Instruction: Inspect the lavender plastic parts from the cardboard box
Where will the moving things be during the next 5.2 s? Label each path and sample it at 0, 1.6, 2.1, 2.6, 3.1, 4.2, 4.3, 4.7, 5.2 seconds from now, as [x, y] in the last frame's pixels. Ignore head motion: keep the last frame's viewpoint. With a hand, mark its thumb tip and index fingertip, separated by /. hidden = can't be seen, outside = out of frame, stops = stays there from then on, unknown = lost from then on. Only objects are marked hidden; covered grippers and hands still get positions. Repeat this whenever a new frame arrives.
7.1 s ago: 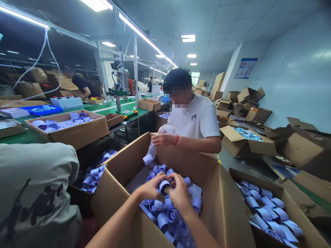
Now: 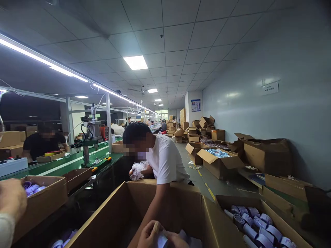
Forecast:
lavender plastic cap: hidden hidden hidden hidden [164, 238] [156, 230] [157, 231] [158, 234] [162, 239]
left hand: [159, 223]/[160, 233] [149, 214]/[153, 225] [152, 218]/[155, 229] unknown
right hand: [161, 230]/[158, 239] [165, 228]/[166, 223] [164, 229]/[165, 228] [167, 222]/[168, 222] [167, 224]/[167, 225] [164, 240]/[163, 236] [164, 240]/[163, 236] [164, 243]/[160, 239] [169, 241]/[163, 234]

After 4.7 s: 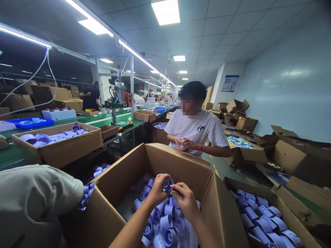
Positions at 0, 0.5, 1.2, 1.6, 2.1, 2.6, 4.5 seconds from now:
lavender plastic cap: [168, 185] [170, 189] [171, 191] [172, 190] [175, 190] [173, 194] hidden
left hand: [167, 190]/[171, 178] [169, 197]/[175, 184] [172, 198]/[176, 186] [170, 199]/[177, 185] [172, 200]/[179, 184] [172, 202]/[179, 191] [176, 199]/[178, 194]
right hand: [172, 191]/[169, 188] [175, 192]/[171, 186] [173, 193]/[166, 190] [176, 187]/[174, 182] [175, 190]/[173, 181] [174, 194]/[171, 186] [169, 193]/[168, 185]

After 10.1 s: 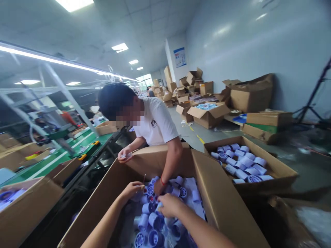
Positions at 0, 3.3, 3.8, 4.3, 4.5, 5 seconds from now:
lavender plastic cap: hidden [151, 202] [150, 200] [149, 198] [145, 194] [144, 194]

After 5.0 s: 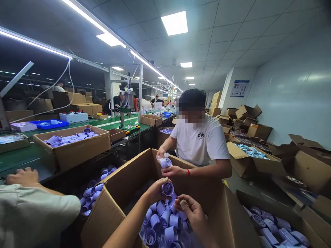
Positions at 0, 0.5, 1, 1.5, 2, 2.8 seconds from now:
lavender plastic cap: [168, 189] [170, 189] [174, 190] [176, 196] [177, 198] [179, 200]
left hand: [169, 179]/[170, 183] [171, 182]/[172, 183] [175, 204]/[175, 185] [177, 206]/[177, 189] [179, 206]/[182, 192] [182, 207]/[182, 193]
right hand: [182, 201]/[178, 200] [181, 199]/[177, 198] [182, 196]/[179, 193] [180, 199]/[179, 199] [179, 200]/[178, 195] [178, 201]/[177, 199]

